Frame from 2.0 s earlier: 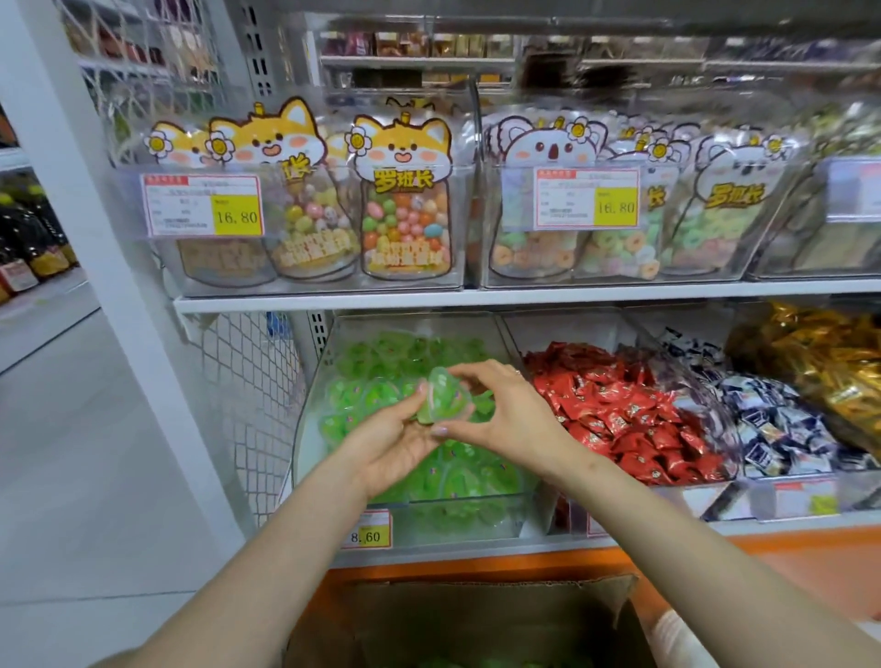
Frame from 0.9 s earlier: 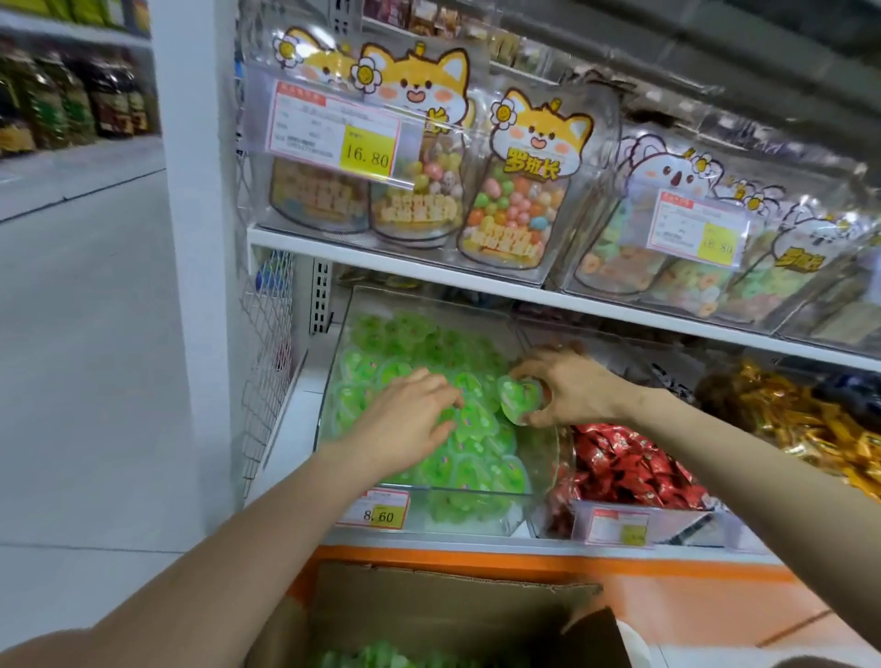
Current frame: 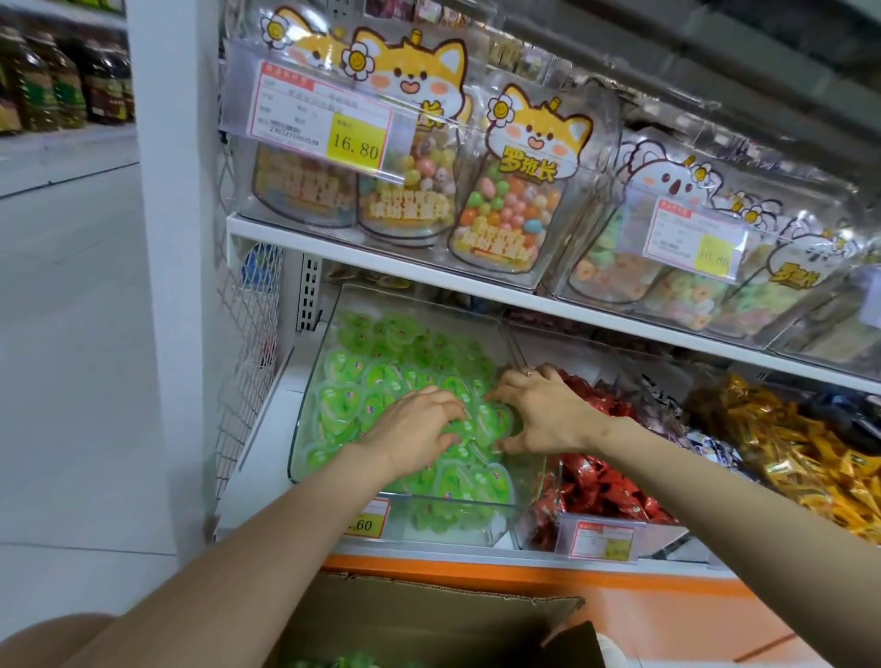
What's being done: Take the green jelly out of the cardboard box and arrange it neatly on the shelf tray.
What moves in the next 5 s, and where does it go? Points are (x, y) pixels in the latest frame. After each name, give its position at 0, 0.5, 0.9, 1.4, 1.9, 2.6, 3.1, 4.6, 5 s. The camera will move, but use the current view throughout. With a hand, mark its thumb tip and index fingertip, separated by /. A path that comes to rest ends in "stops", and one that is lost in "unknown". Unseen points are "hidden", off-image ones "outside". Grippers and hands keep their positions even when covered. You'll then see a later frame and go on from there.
green heart jelly cup: hidden hidden hidden hidden (450, 377) (496, 426) (483, 406) (502, 461) (497, 460)
left hand: (464, 430)/(472, 403) (462, 429)/(473, 403) (467, 425)/(472, 395) (407, 410)/(413, 380) (452, 408)/(426, 346) (496, 455)/(488, 421) (479, 392)/(503, 421) (475, 459)/(482, 451) outside/(395, 650)
right hand: (487, 443)/(479, 387) (490, 443)/(478, 387) (488, 440)/(478, 387) (389, 349)/(406, 303) (440, 388)/(447, 358) (509, 468)/(490, 390) (497, 450)/(481, 375) (518, 498)/(515, 465) outside

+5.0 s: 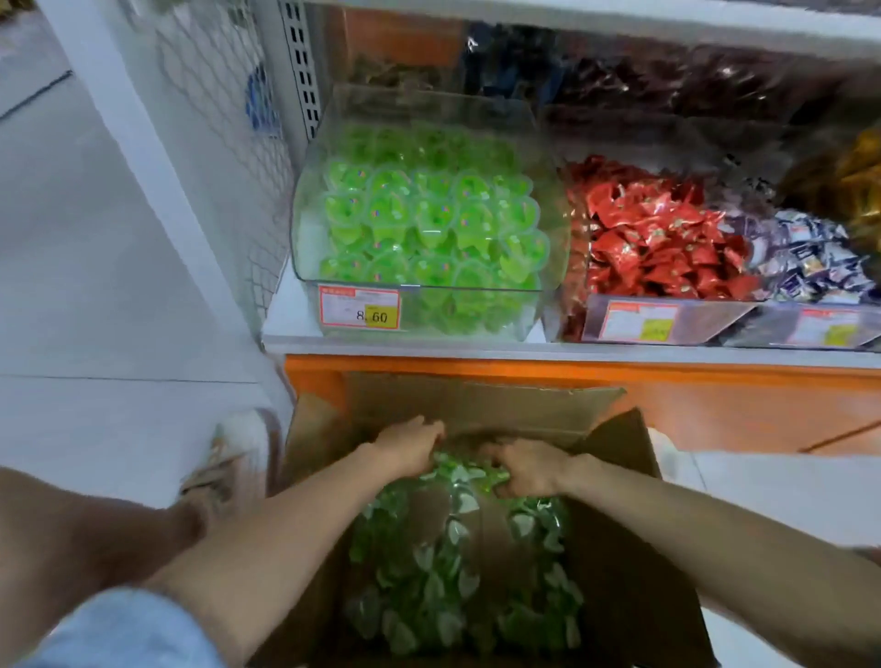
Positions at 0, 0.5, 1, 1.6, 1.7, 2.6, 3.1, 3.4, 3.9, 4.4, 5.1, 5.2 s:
handful of green jelly cups: hidden hidden hidden hidden hidden (412, 486) (446, 411) (446, 177) (454, 165) stops
handful of green jelly cups: hidden hidden hidden hidden hidden (482, 497) (518, 438) (541, 379) (536, 355) (511, 213) (509, 167) (515, 168)
left hand: (434, 453)/(444, 434) (400, 494)/(430, 458) (401, 511)/(415, 464) (405, 497)/(424, 455) (400, 507)/(420, 465) (435, 522)/(450, 484) (460, 463)/(463, 433) (480, 248)/(477, 215) (467, 161)/(461, 139) (433, 249)/(467, 178) (406, 167)/(377, 128) (407, 173)/(378, 140)
right hand: (489, 488)/(472, 447) (472, 502)/(457, 462) (466, 534)/(462, 485) (460, 530)/(447, 499) (463, 528)/(450, 498) (474, 512)/(468, 489) (515, 460)/(493, 428) (543, 399)/(532, 360) (522, 386)/(517, 349) (488, 235)/(497, 184) (501, 202)/(490, 117) (501, 201)/(502, 123)

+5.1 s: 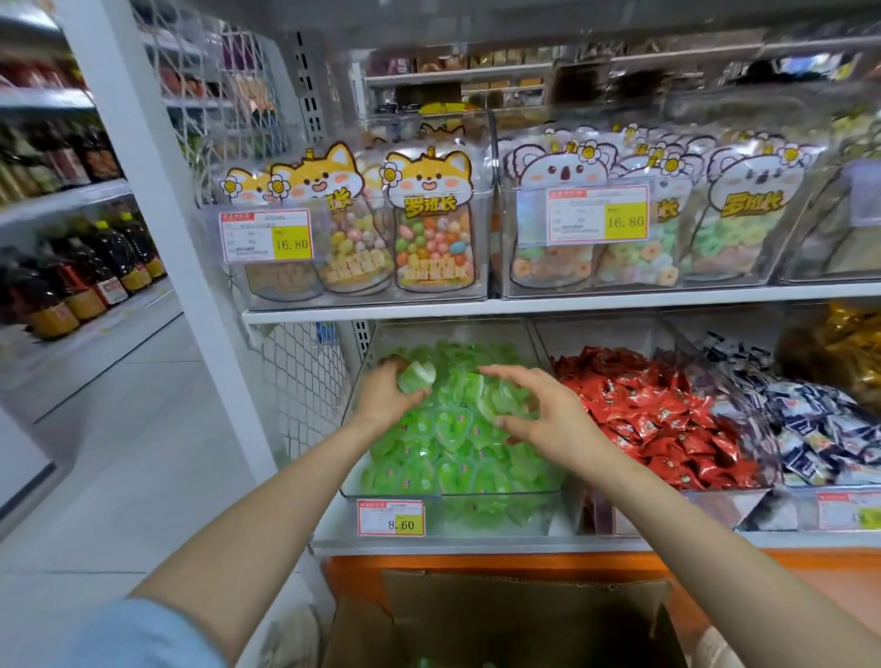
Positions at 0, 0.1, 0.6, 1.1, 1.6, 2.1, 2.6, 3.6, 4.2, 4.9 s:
handful of green jelly cups: (498, 397) (504, 396) (492, 417) (468, 424) (485, 439) (488, 454) (492, 450) hidden hidden (489, 456)
green heart jelly cup: hidden hidden hidden hidden hidden hidden hidden (447, 430) (445, 431) (427, 451)
left hand: (428, 387)/(406, 359) (430, 389)/(407, 365) (482, 434)/(477, 413) (493, 443)/(457, 413) (507, 470)/(473, 433) (417, 418)/(417, 405) (472, 397)/(448, 354) (464, 453)/(449, 406) (433, 432)/(427, 423) (407, 450)/(408, 444)
right hand: (497, 421)/(478, 367) (496, 421)/(488, 367) (483, 447)/(472, 384) (497, 411)/(496, 378) (470, 461)/(470, 394) (470, 475)/(470, 417) (475, 466)/(476, 417) (455, 458)/(447, 399) (444, 459)/(445, 388) (492, 433)/(480, 401)

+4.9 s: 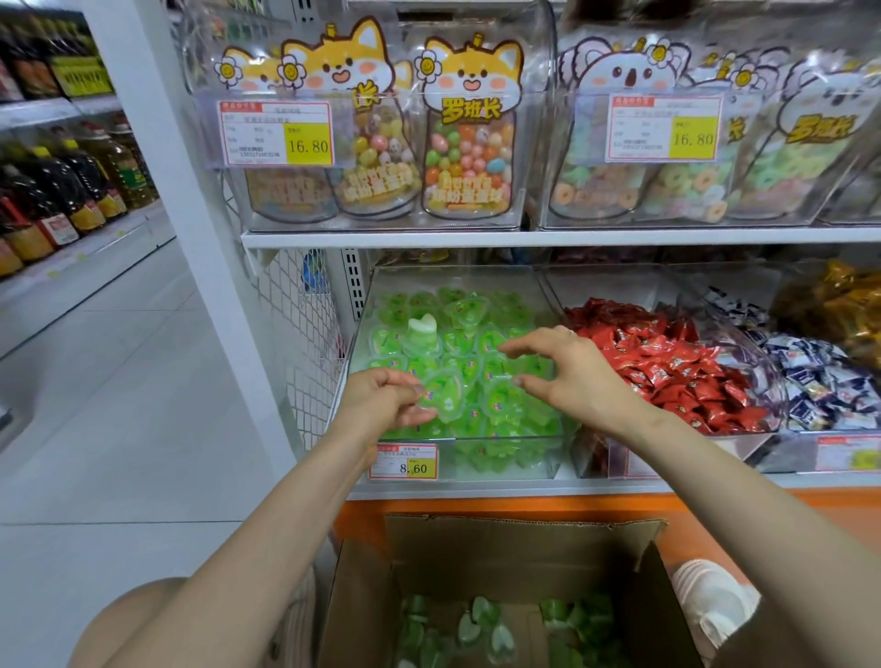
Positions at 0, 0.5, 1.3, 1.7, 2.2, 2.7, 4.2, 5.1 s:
green jelly cup with white base: (423, 331) (423, 331) (423, 331) (423, 331) (428, 324) (407, 303) (375, 345) (399, 369)
green heart jelly cup: (440, 395) (463, 384) (459, 403) (465, 404) (462, 404) (462, 404) hidden hidden
green heart jelly cup: hidden hidden hidden hidden (469, 305) (475, 293) (427, 385) hidden
left hand: (421, 394)/(423, 387) (456, 351)/(462, 340) (444, 393)/(436, 405) (455, 392)/(448, 412) (442, 331)/(421, 291) (432, 305)/(408, 275) (373, 324)/(385, 322) (402, 323)/(394, 361)
right hand: (509, 377)/(497, 345) (464, 381)/(481, 370) (524, 338)/(527, 341) (516, 342)/(519, 346) (448, 322)/(479, 286) (461, 305)/(478, 271) (414, 391)/(417, 342) (390, 399)/(397, 322)

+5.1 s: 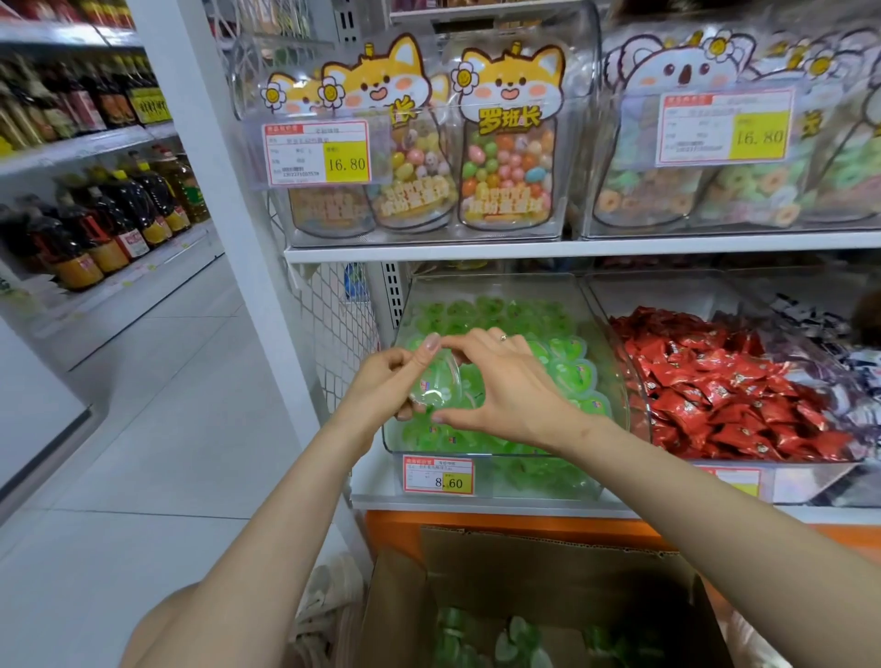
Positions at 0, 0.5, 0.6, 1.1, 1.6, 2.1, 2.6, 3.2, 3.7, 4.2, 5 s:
green jelly cup with white base: (435, 381) (429, 377) (422, 390) (429, 356) (419, 352) (429, 393) (419, 410) hidden hidden hidden hidden
left hand: (438, 336)/(431, 373) (375, 351)/(378, 360) (371, 356)/(375, 363) (430, 361)/(417, 358) (421, 348)/(406, 341) (369, 341)/(367, 357) (364, 368)/(370, 369) (441, 432)/(447, 378) (425, 473)/(418, 426) (508, 452)/(481, 417) (523, 456)/(502, 430)
right hand: (426, 413)/(433, 334) (416, 398)/(428, 342) (406, 413)/(416, 356) (417, 391)/(419, 328) (407, 398)/(424, 325) (394, 420)/(416, 365) (385, 441)/(405, 370) (480, 429)/(465, 404) (469, 426)/(447, 398) (545, 440)/(549, 440) (534, 440)/(544, 437)

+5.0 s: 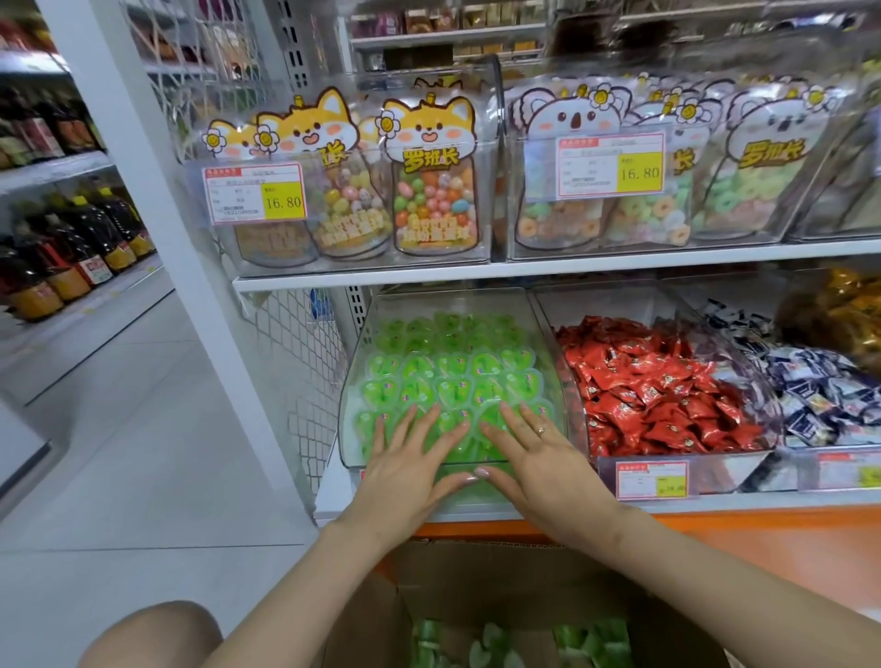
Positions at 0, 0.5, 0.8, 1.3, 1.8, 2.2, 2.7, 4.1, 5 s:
handful of green jelly cups: hidden hidden hidden hidden hidden hidden outside outside (476, 644)
handful of green jelly cups: hidden hidden hidden hidden hidden hidden hidden outside (530, 596)
left hand: (472, 464)/(457, 440) (412, 439)/(422, 407) (409, 466)/(422, 429) (426, 448)/(430, 422) (468, 627)/(471, 601) outside outside outside (454, 628)/(483, 589)
right hand: (480, 448)/(496, 445) (464, 462)/(461, 438) (463, 467)/(460, 436) (471, 470)/(468, 436) (559, 647)/(529, 603) outside outside outside (537, 624)/(519, 580)

